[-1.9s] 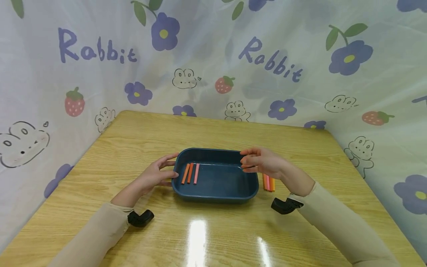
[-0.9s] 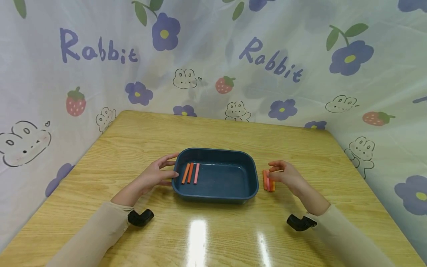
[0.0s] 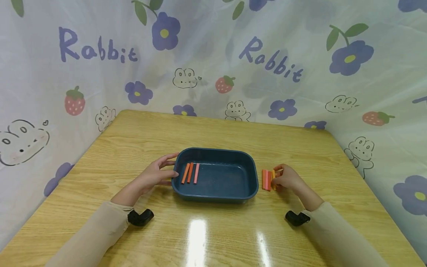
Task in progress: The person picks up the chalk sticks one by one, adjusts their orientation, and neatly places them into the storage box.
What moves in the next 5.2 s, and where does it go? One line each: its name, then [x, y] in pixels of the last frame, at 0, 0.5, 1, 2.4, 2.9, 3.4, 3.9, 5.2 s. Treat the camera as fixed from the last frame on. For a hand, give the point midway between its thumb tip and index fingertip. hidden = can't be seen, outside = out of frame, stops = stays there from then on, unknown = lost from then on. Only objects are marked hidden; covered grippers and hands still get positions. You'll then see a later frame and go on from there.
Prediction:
yellow chalk stick: [274, 179] [271, 174] [264, 166] [238, 155] [226, 153] [214, 156] [205, 165] [199, 174]
right hand: [267, 178] [266, 169] [260, 161] [232, 151] [221, 149] [206, 154] [197, 166] [196, 161]

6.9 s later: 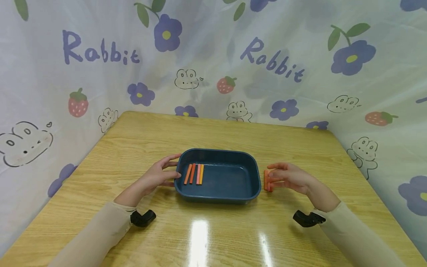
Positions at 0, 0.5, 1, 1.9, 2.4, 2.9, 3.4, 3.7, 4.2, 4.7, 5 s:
red-orange chalk stick: [272, 184] [272, 184] [270, 180] [269, 180] [271, 177] [267, 169] [262, 161] [256, 157] [246, 154] [237, 152] [230, 151]
right hand: [263, 171] [268, 177] [265, 178] [261, 177] [263, 172] [262, 164] [257, 156] [252, 152] [241, 149] [232, 146] [225, 145]

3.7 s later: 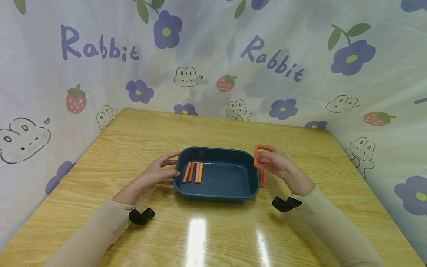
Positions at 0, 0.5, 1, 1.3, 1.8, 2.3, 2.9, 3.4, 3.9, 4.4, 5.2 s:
red-orange chalk stick: [256, 156] [246, 153] [237, 151] [230, 149] [219, 151] [210, 156] [207, 167] [203, 173] stops
right hand: [251, 151] [241, 148] [232, 145] [225, 144] [212, 147] [202, 154] [198, 166] [197, 171] [199, 165] [209, 154] [236, 152]

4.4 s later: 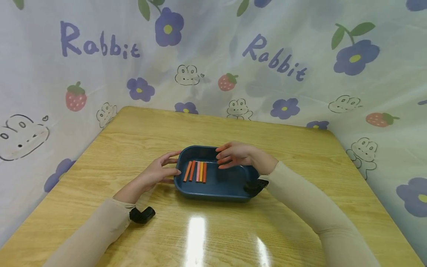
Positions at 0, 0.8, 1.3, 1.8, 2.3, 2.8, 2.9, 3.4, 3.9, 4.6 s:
pink chalk stick: [265, 178] [265, 178] [265, 178] [265, 178] [265, 178] [264, 177] [264, 176] [265, 177] [265, 175] [262, 164]
right hand: [210, 154] [237, 151] [253, 157] [264, 168] [264, 173] [258, 174] [258, 174] [257, 174] [257, 169] [257, 159]

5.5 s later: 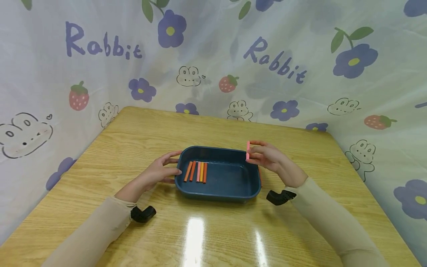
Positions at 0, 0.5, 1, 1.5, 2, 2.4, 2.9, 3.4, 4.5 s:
pink chalk stick: [248, 151] [235, 150] [221, 153] [214, 160] [211, 167] [209, 171] stops
right hand: [243, 146] [230, 146] [214, 149] [206, 157] [202, 167] [201, 171] [201, 169] [201, 160] [235, 160]

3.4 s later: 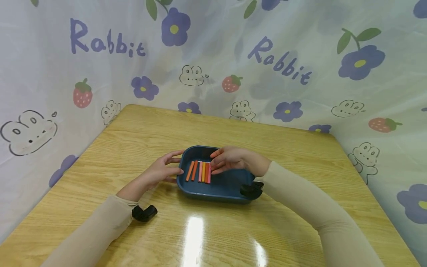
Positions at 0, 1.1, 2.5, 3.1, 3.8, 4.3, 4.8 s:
orange chalk stick: hidden hidden [263, 178] [263, 177] [265, 172] [265, 163] [257, 156]
right hand: [203, 161] [237, 161] [258, 171] [255, 174] [258, 169] [259, 158] [252, 152]

